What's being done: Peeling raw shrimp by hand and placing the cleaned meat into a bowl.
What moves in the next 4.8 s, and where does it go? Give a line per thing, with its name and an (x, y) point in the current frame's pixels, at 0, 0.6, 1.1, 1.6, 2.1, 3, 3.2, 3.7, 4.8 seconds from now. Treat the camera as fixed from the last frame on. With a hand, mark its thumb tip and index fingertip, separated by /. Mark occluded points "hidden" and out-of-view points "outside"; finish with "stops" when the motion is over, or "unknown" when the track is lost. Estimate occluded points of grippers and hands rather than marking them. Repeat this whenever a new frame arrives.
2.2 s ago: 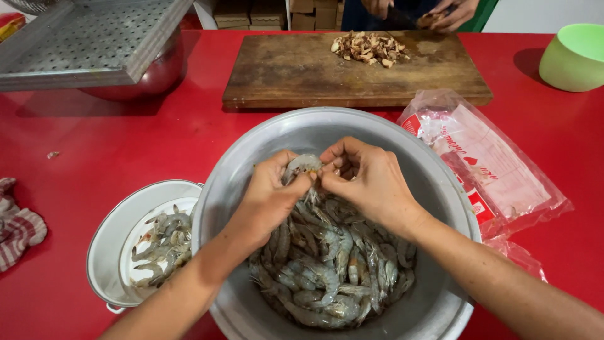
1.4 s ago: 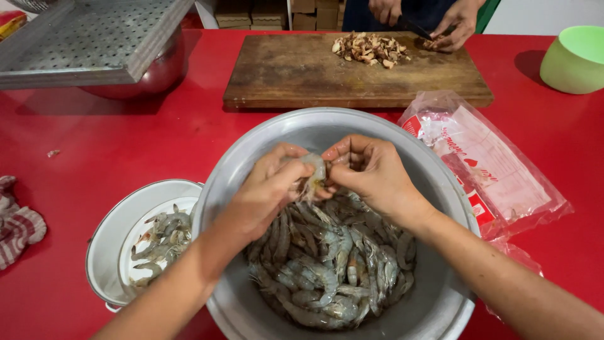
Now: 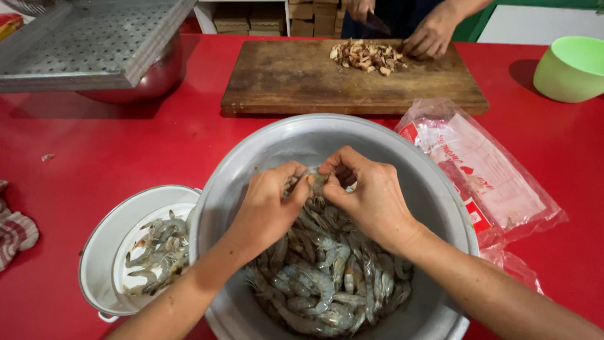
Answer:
left hand: (310, 180)/(311, 186) (311, 182)/(312, 190) (300, 172)/(305, 182) (309, 189)/(309, 200) (312, 192)/(316, 200) (314, 181)/(313, 188) (306, 173)/(303, 190) (310, 182)/(310, 193) (313, 176)/(325, 174)
right hand: (331, 179)/(325, 174) (329, 183)/(325, 181) (340, 185)/(338, 192) (317, 192)/(322, 180) (324, 186)/(322, 185) (338, 171)/(332, 173) (324, 178)/(324, 167) (316, 179)/(322, 171) (321, 182)/(319, 175)

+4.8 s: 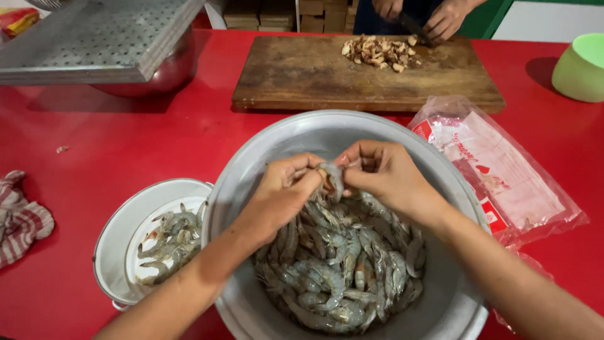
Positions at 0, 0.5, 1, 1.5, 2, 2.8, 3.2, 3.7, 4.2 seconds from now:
raw grey shrimp: (332, 176) (333, 172) (334, 171) (332, 169) (322, 161) (335, 167) (340, 173) (287, 171) hidden
left hand: (328, 172)/(339, 170) (331, 174)/(318, 159) (331, 178)/(329, 177) (326, 167)/(331, 180) (308, 156)/(319, 170) (321, 171)/(324, 188) (326, 170)/(330, 198) (267, 158)/(275, 177) (133, 236)/(147, 249)
right hand: (336, 177)/(333, 170) (334, 169)/(339, 167) (334, 172)/(342, 167) (339, 177)/(346, 169) (348, 169)/(340, 163) (332, 178)/(326, 179) (336, 192)/(342, 191) (345, 204)/(345, 210) (355, 215)/(347, 211)

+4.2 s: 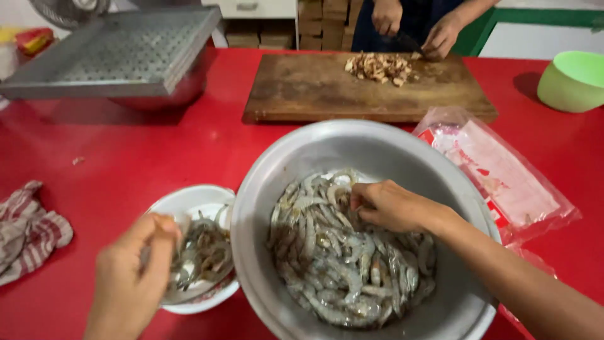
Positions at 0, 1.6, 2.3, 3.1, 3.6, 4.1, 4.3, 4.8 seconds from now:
raw grey shrimp: hidden hidden (343, 178) (342, 188) (344, 186) (345, 191) (346, 190) (347, 184)
left hand: (166, 231)/(179, 244) (339, 178)/(337, 178) (337, 189)/(338, 172) (347, 196)/(343, 198) (349, 195)/(342, 203) (351, 200)/(342, 209) (350, 193)/(341, 205) (349, 190)/(348, 191)

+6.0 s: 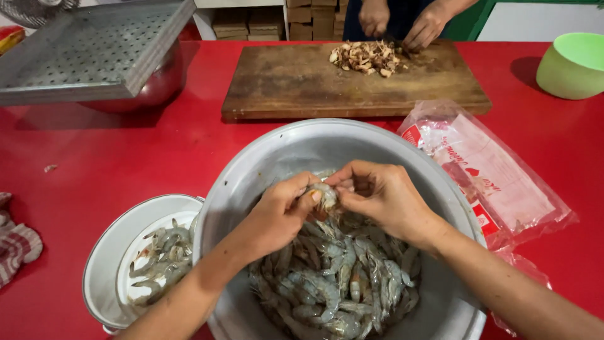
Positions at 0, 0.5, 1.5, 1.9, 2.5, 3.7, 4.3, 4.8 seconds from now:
raw grey shrimp: (325, 195) (325, 190) (324, 186) (324, 183) (321, 182) (310, 169) (319, 198) (321, 203)
left hand: (318, 193)/(325, 201) (327, 197)/(330, 197) (342, 199)/(311, 194) (329, 186)/(328, 190) (331, 190)/(329, 189) (310, 172)/(315, 175) (326, 204)/(325, 217) (323, 219)/(325, 221)
right hand: (339, 195)/(331, 187) (340, 195)/(332, 184) (336, 185)/(332, 179) (338, 188)/(336, 180) (338, 186)/(332, 181) (353, 184)/(346, 196) (323, 206)/(325, 197) (326, 205)/(333, 202)

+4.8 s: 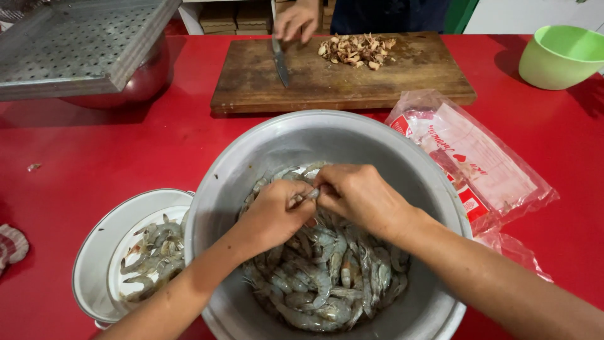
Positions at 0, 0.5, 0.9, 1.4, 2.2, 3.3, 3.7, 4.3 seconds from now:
raw grey shrimp: (311, 193) (311, 180) (311, 180) (315, 182) (320, 170) (319, 174) (315, 171) (315, 178)
left hand: (314, 207)/(316, 210) (310, 194)/(314, 196) (312, 190)/(316, 193) (321, 184)/(329, 187) (332, 194)/(315, 210) (314, 191)/(307, 215) (314, 184)/(305, 189) (314, 181)/(301, 193)
right hand: (316, 194)/(323, 191) (321, 185)/(319, 173) (319, 188)/(318, 176) (330, 182)/(323, 177) (330, 172)/(328, 159) (322, 188)/(325, 169) (326, 169)/(325, 170) (320, 180)/(316, 176)

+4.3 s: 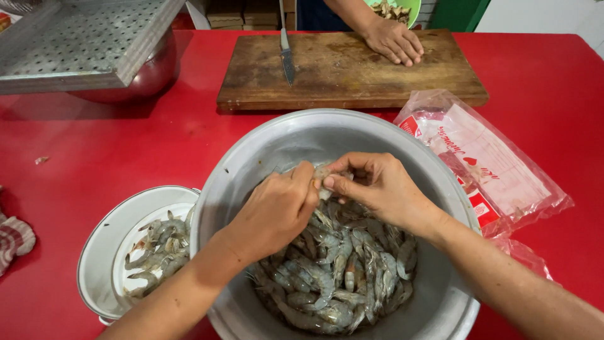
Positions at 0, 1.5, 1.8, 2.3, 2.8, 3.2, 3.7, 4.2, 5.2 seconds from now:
raw grey shrimp: (323, 179) (323, 182) (320, 175) (312, 163) (321, 165) (318, 176) (316, 184) (322, 190) (334, 201)
left hand: (321, 183)/(308, 194) (311, 172)/(318, 197) (312, 161)/(320, 185) (326, 169)/(324, 173) (330, 183)/(324, 177) (317, 164)/(324, 184) (315, 177)/(317, 203) (321, 181)/(317, 210) (330, 195)/(323, 210)
right hand: (327, 182)/(323, 178) (330, 187)/(334, 174) (329, 176)/(324, 174) (327, 184)/(332, 172) (344, 163)/(343, 156) (344, 158)/(333, 161) (322, 184)/(320, 173) (324, 185)/(327, 185) (338, 190)/(331, 187)

